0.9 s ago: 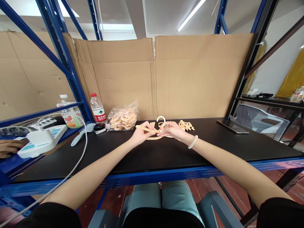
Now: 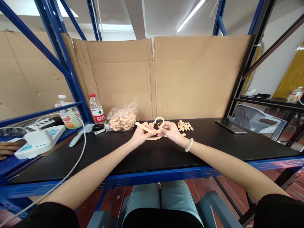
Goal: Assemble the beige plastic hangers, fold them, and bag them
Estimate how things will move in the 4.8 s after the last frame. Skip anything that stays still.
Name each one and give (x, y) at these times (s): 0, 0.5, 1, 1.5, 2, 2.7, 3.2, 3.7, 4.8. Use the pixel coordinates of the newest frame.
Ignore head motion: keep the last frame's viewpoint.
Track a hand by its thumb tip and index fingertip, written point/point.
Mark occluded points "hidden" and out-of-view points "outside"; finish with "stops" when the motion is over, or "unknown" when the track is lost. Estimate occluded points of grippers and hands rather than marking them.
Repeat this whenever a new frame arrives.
beige plastic hanger hook: (161, 124) (161, 123) (156, 126) (153, 125) (153, 124) (154, 124) (153, 126) (154, 129) (152, 126)
beige plastic hanger arm: (145, 128) (144, 123) (147, 123) (146, 121) (145, 120) (144, 121) (145, 122) (144, 124) (143, 122)
beige plastic hanger arm: hidden hidden hidden (172, 127) (173, 127) (166, 115) (165, 115) (164, 119) (161, 119)
right hand: (157, 130)/(160, 129) (157, 129)/(160, 128) (156, 130)/(157, 129) (169, 127)/(169, 127) (169, 124)/(168, 126) (167, 122)/(167, 117) (161, 128)/(162, 125) (159, 132)/(158, 128) (155, 132)/(159, 130)

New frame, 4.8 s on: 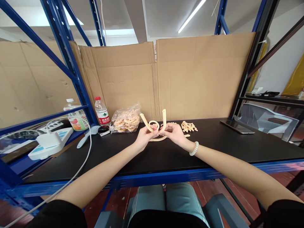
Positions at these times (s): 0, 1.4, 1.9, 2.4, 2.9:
beige plastic hanger hook: (155, 127) (168, 132) stops
beige plastic hanger arm: (146, 123) (159, 140) stops
beige plastic hanger arm: (164, 120) (178, 138) stops
left hand: (160, 131)/(156, 130) (154, 142)/(152, 141) (152, 142)/(150, 141) (153, 142)/(156, 137) (149, 141)/(151, 139)
right hand: (159, 133)/(162, 131) (188, 138)/(188, 136) (187, 141)/(189, 137) (187, 140)/(185, 134) (187, 141)/(187, 137)

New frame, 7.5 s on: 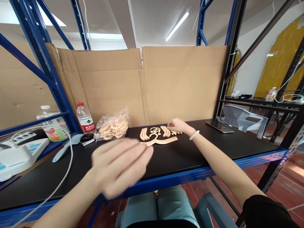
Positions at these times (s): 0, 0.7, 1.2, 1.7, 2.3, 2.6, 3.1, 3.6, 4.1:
beige plastic hanger hook: (155, 130) (155, 130) (155, 130) (155, 130) (155, 130) (155, 130) (154, 130) (154, 130) (160, 118)
left hand: (138, 166)/(149, 162) (138, 136)/(142, 138) (132, 137)/(142, 134) (139, 134)/(145, 135) (137, 136)/(144, 136) (136, 137)/(144, 136) (139, 136)/(144, 137) (139, 138)/(144, 137) (140, 137)/(141, 139)
right hand: (169, 128)/(169, 130) (170, 126)/(170, 128) (170, 126)/(169, 128) (169, 128)/(168, 130) (164, 128)/(163, 129) (158, 129)/(154, 127) (155, 131)/(153, 132) (157, 129)/(154, 130) (160, 118)/(159, 118)

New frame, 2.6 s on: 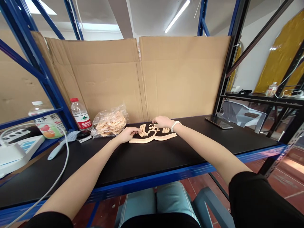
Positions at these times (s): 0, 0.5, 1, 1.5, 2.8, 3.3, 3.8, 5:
beige plastic hanger hook: (154, 126) (152, 126) (152, 126) (158, 114) (155, 120) (157, 118) (155, 120) (154, 122)
beige plastic hanger arm: (141, 131) (141, 131) (140, 131) (139, 131) (144, 120) (136, 123) (138, 124) (138, 119)
left hand: (134, 134)/(142, 133) (137, 132)/(143, 134) (137, 134)/(142, 134) (138, 134)/(140, 135) (145, 127)/(145, 123) (147, 127)/(144, 126) (149, 128)/(145, 126) (148, 126)/(144, 124)
right hand: (156, 126)/(153, 124) (154, 128)/(152, 128) (156, 125)/(153, 127) (158, 114)/(157, 114) (153, 125)/(156, 120) (152, 123)/(154, 124) (152, 124)/(154, 126) (151, 126)/(153, 126)

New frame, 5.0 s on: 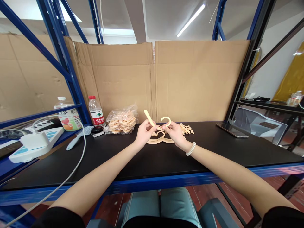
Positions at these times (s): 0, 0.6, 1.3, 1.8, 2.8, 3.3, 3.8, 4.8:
beige plastic hanger hook: (166, 123) (158, 124) (151, 123) (152, 124) (154, 124) (155, 128) (156, 127) (150, 120)
beige plastic hanger arm: (150, 119) (147, 122) (143, 120) (145, 120) (142, 122) (142, 125) (142, 127) (139, 121)
beige plastic hanger arm: (172, 130) (172, 130) (172, 130) (165, 118) (167, 115) (165, 118) (165, 120) (165, 128)
left hand: (159, 127)/(155, 124) (160, 128)/(156, 128) (156, 126)/(154, 125) (157, 126)/(154, 125) (159, 129)/(157, 127) (159, 132)/(158, 129) (160, 130)/(158, 129) (153, 123)/(150, 124)
right hand: (161, 126)/(163, 127) (169, 120)/(169, 123) (170, 132)/(169, 133) (170, 115)/(169, 117) (162, 126)/(161, 124) (161, 129)/(160, 126) (161, 129)/(163, 128) (172, 129)/(173, 127)

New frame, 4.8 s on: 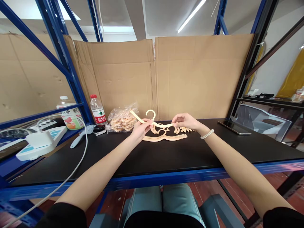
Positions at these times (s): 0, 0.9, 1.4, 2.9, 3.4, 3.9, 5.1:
beige plastic hanger hook: (152, 118) (161, 116) (165, 130) stops
beige plastic hanger arm: (140, 119) (151, 126) (155, 138) (152, 138) stops
beige plastic hanger arm: (166, 125) (173, 124) (175, 137) stops
left hand: (154, 121)/(151, 121) (149, 129)/(148, 128) (147, 141)/(145, 139) (148, 136)/(146, 135) stops
right hand: (174, 127)/(174, 124) (179, 126)/(180, 126) (185, 139)/(185, 136) (222, 121)/(226, 122) unknown

